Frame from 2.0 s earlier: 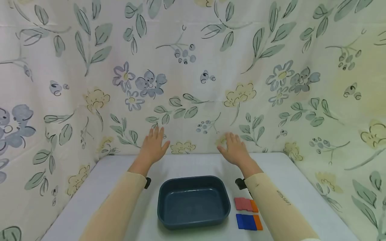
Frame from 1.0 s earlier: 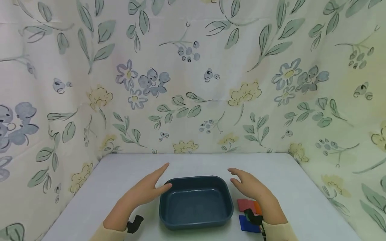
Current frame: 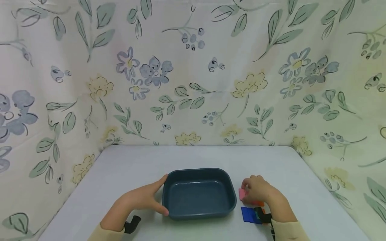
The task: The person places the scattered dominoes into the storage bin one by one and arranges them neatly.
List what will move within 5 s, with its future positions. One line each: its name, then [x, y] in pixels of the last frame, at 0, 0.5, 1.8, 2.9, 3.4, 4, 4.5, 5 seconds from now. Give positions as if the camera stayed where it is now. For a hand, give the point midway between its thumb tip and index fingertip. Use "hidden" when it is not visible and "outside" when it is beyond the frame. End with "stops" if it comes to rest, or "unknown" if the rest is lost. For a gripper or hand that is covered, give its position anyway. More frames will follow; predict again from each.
pink domino: [242, 194] [236, 184] [188, 183] [176, 190] stops
right hand: [243, 197] [237, 187] [189, 186] [177, 195] [177, 192] [193, 194] [236, 181] [251, 201]

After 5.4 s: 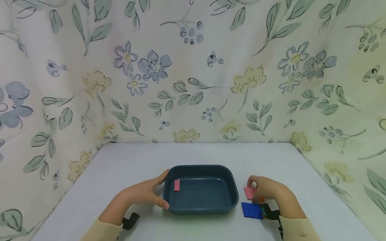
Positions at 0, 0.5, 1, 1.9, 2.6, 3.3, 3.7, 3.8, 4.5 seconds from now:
pink domino: [249, 193] [244, 184] [234, 183] [192, 181] [186, 190] [183, 185] stops
right hand: [251, 197] [247, 188] [238, 187] [194, 185] [188, 192] [185, 189] [184, 188] [184, 187] [201, 182]

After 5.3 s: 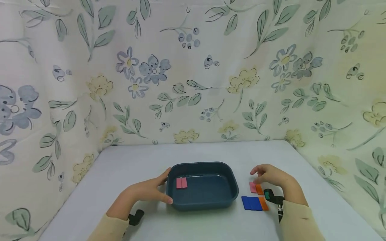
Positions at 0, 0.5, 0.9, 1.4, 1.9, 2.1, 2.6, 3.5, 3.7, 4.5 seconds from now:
pink domino: [253, 187] [253, 187] [252, 183] [247, 175] [233, 170] [225, 171] [208, 174] [190, 181] stops
right hand: [253, 181] [255, 190] [254, 187] [249, 179] [237, 174] [228, 175] [211, 178] [192, 184] stops

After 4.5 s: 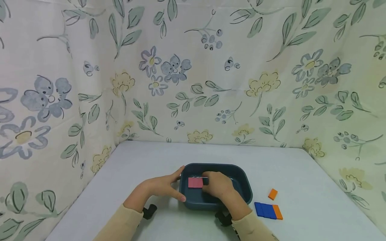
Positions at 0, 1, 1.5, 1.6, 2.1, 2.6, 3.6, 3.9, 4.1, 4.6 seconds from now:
orange domino: [273, 194] [273, 194] [273, 194] [273, 194] [273, 193] [264, 181] [214, 183] [208, 183] stops
right hand: [203, 184] [246, 173] [272, 191] [274, 194] [273, 196] [265, 183] [215, 185] [209, 186] [209, 187] [206, 184]

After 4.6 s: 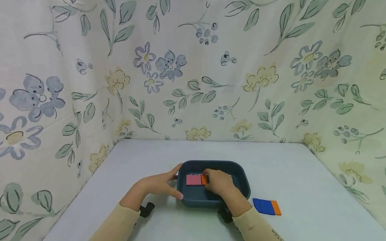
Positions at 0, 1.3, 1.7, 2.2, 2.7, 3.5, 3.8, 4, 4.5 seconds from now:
blue domino: [258, 205] [258, 205] [258, 205] [258, 205] [257, 204] [258, 204] [258, 198] [259, 191] [241, 181]
right hand: [204, 181] [215, 184] [237, 179] [259, 205] [259, 208] [260, 207] [262, 202] [261, 194] [243, 185]

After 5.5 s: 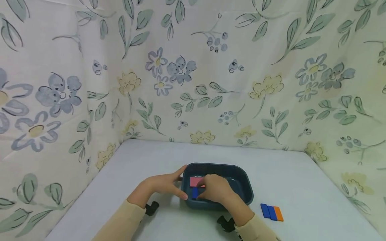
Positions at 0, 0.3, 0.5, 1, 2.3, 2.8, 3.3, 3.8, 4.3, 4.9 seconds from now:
blue domino: [265, 211] [265, 211] [265, 211] [265, 211] [265, 211] [265, 211] [266, 210] [265, 209] [264, 208] [267, 197]
right hand: [197, 195] [194, 196] [194, 196] [193, 195] [250, 193] [268, 213] [269, 214] [268, 213] [266, 212] [268, 199]

